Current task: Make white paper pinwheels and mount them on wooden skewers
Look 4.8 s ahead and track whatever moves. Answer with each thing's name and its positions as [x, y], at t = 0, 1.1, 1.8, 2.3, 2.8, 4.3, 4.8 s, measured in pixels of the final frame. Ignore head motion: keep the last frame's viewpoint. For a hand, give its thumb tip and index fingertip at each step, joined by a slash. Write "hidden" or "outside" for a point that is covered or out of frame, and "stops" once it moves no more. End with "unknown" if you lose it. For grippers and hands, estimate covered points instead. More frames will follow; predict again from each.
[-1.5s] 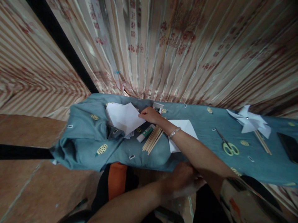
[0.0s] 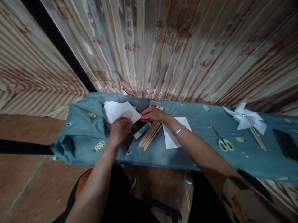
white paper square with diagonal creases: [177, 132] [177, 132] [177, 133] [178, 130] [196, 141] [183, 140] [183, 140]
left hand: [131, 124]/[131, 120] [132, 124]/[135, 126] [144, 124]/[146, 122] [170, 148]/[173, 140] [186, 142]/[184, 144] [191, 168]/[191, 150] [190, 168]/[190, 150]
right hand: [140, 118]/[139, 118] [141, 118]/[140, 120] [169, 121]/[166, 123] [181, 150]/[183, 131] [210, 141]/[203, 131] [189, 134]/[188, 135] [189, 134]/[188, 135]

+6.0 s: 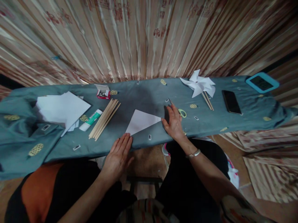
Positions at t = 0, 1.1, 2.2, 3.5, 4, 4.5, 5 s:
white paper square with diagonal creases: [142, 121] [152, 106] [139, 126] [141, 124] [142, 122] stops
left hand: [131, 153]/[133, 138] [130, 150]/[129, 135] [134, 140]/[140, 139] [147, 143]/[151, 132] [148, 142]/[147, 127] stops
right hand: [163, 118]/[166, 107] [168, 113]/[168, 114] [152, 127]/[144, 123] [153, 123]/[153, 123] [153, 122]/[153, 122] stops

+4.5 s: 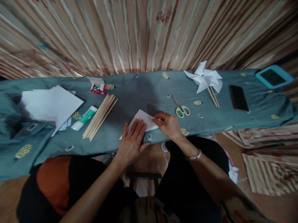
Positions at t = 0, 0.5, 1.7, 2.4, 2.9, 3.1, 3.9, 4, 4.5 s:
white paper square with diagonal creases: [142, 120] [142, 120] [143, 124] [141, 124] [139, 125] [138, 119] [137, 111] [139, 113] [134, 106]
left hand: [149, 141]/[146, 125] [149, 142]/[146, 125] [128, 152]/[128, 135] [121, 155]/[122, 140] [116, 145]/[115, 130] [113, 138]/[110, 123] [125, 114]/[125, 115] [126, 114]/[126, 113] [121, 109]/[120, 110]
right hand: [154, 119]/[153, 120] [153, 119]/[153, 118] [167, 125]/[169, 112] [160, 124]/[160, 117] [156, 124]/[155, 123] [158, 121]/[157, 121] [154, 112]/[152, 109] [148, 116]/[146, 113] [167, 105]/[166, 103]

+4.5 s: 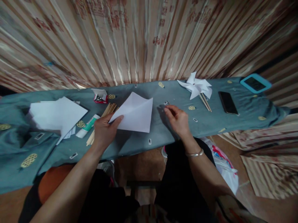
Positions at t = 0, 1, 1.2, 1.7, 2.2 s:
white paper square with diagonal creases: [135, 113] [127, 108] [124, 103] [127, 102] [132, 104]
green-handled scissors: [175, 114] [171, 114] [159, 120] [152, 131] [151, 132]
left hand: [123, 116]/[122, 117] [112, 109]/[113, 105] [111, 106]/[110, 103] [114, 105]/[113, 103] [120, 107]/[119, 105]
right hand: [164, 111]/[163, 110] [170, 118]/[170, 116] [162, 126]/[159, 122] [154, 140]/[146, 131] [153, 140]/[145, 132]

